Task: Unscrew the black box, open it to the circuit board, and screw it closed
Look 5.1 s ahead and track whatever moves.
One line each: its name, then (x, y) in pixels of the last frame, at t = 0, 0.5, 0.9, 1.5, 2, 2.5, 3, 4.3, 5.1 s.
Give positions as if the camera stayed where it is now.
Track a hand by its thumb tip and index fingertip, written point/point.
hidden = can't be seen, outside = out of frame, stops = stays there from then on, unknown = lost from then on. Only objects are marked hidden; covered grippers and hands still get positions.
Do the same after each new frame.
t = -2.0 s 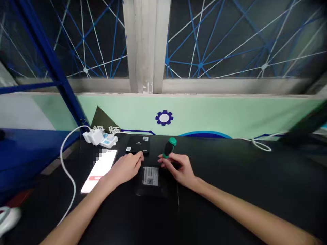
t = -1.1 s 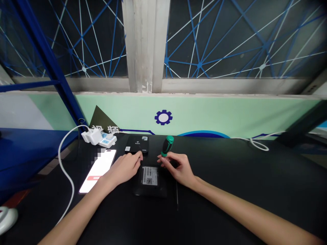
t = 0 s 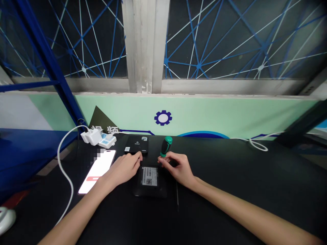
left hand: (139, 158)/(140, 160) (139, 158)/(140, 161) (141, 158)/(141, 162) (141, 159)/(141, 161) (141, 158)/(140, 161) (142, 158)/(140, 162) (142, 159)/(140, 162) (147, 163)/(141, 161) (146, 163)/(141, 162)

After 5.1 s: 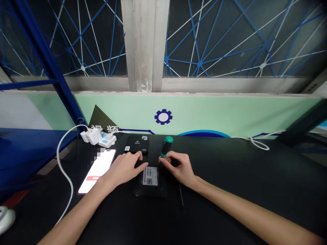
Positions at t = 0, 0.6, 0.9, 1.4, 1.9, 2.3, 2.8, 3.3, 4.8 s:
green and black screwdriver: (166, 149) (172, 147) (172, 147) (170, 148) (170, 150) (167, 151) stops
left hand: (146, 162)/(141, 161) (144, 166)/(131, 174) (142, 165)/(132, 178) (148, 162)/(150, 158) (144, 159)/(143, 159) (144, 159)/(141, 160) stops

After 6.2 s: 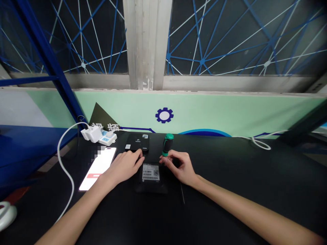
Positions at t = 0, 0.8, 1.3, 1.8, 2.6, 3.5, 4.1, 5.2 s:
green and black screwdriver: (167, 148) (165, 147) (166, 147) (165, 147) (167, 147) (166, 147) (167, 147) (183, 144)
right hand: (162, 158)/(161, 162) (162, 158)/(159, 158) (161, 158)/(161, 162) (161, 158)/(164, 162) (160, 159)/(165, 162) (161, 159)/(162, 161) (160, 159)/(162, 161) (173, 148)/(175, 138)

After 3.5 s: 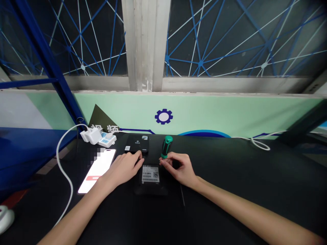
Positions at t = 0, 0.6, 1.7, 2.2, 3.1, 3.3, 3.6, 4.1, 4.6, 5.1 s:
black box with labels: (151, 178) (150, 177) (151, 178) (151, 178) (151, 178) (151, 178) (151, 178) (151, 177) (151, 171) (152, 166)
green and black screwdriver: (166, 149) (166, 149) (182, 146) (180, 149) (175, 178) (175, 179) (174, 188) stops
left hand: (143, 158)/(140, 161) (143, 158)/(140, 161) (144, 158)/(140, 162) (144, 158)/(140, 162) (143, 158)/(139, 162) (143, 158)/(138, 162) (143, 158)/(138, 162) (140, 156)/(135, 164) (133, 148)/(134, 155) (133, 149)/(131, 157)
right hand: (161, 161)/(161, 163) (160, 160)/(162, 162) (172, 149)/(174, 140) (174, 142)/(171, 141) (167, 157)/(165, 160) (168, 159)/(167, 162) (168, 161)/(167, 163) (156, 185)/(156, 161) (156, 179)/(157, 156) (160, 169)/(158, 157)

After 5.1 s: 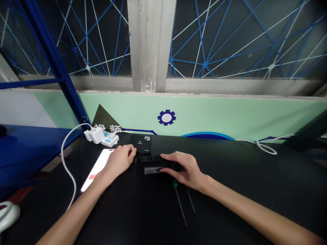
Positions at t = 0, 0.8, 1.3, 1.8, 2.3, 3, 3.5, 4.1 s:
black box with labels: (154, 167) (151, 175) (151, 175) (152, 176) (153, 178) (155, 177) (158, 173) (157, 167)
green and black screwdriver: (175, 185) (175, 185) (175, 185) (175, 185) (183, 184) (185, 186) (180, 190) (180, 190)
green and black screwdriver: (189, 195) (189, 195) (189, 195) (189, 195) (192, 189) (194, 186) (191, 187) (191, 187)
left hand: (135, 149)/(133, 157) (143, 157)/(139, 163) (147, 162)/(140, 162) (151, 166)/(136, 164) (152, 172)/(147, 155) (152, 173)/(136, 165) (155, 166)/(137, 166) (136, 156)/(147, 145)
right hand: (163, 170)/(161, 158) (161, 202)/(157, 183) (165, 180)/(158, 171) (169, 165)/(174, 159) (173, 169)/(169, 162) (178, 169)/(180, 164) (180, 167)/(182, 164) (157, 182)/(159, 163)

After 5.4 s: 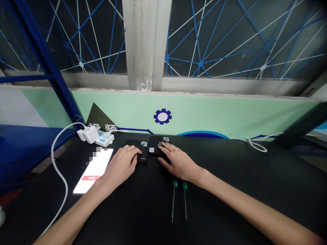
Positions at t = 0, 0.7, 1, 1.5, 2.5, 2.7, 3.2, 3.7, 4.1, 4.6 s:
black box with labels: (138, 150) (136, 155) (136, 159) (145, 173) (149, 169) (149, 169) (150, 166) (147, 172) (145, 175) (147, 175)
left hand: (136, 154)/(142, 155) (142, 163)/(137, 149) (137, 157)/(135, 147) (150, 173)/(142, 158) (146, 163)/(143, 154) (139, 150)/(141, 149) (130, 142)/(138, 142) (131, 143)/(140, 145) (135, 146)/(141, 146) (141, 157)/(137, 156)
right hand: (160, 158)/(158, 147) (168, 186)/(174, 163) (171, 187)/(173, 166) (171, 175)/(174, 160) (157, 167)/(154, 154) (156, 167)/(154, 155) (158, 162)/(155, 150) (162, 180)/(151, 175) (157, 197)/(152, 189) (171, 167)/(177, 155)

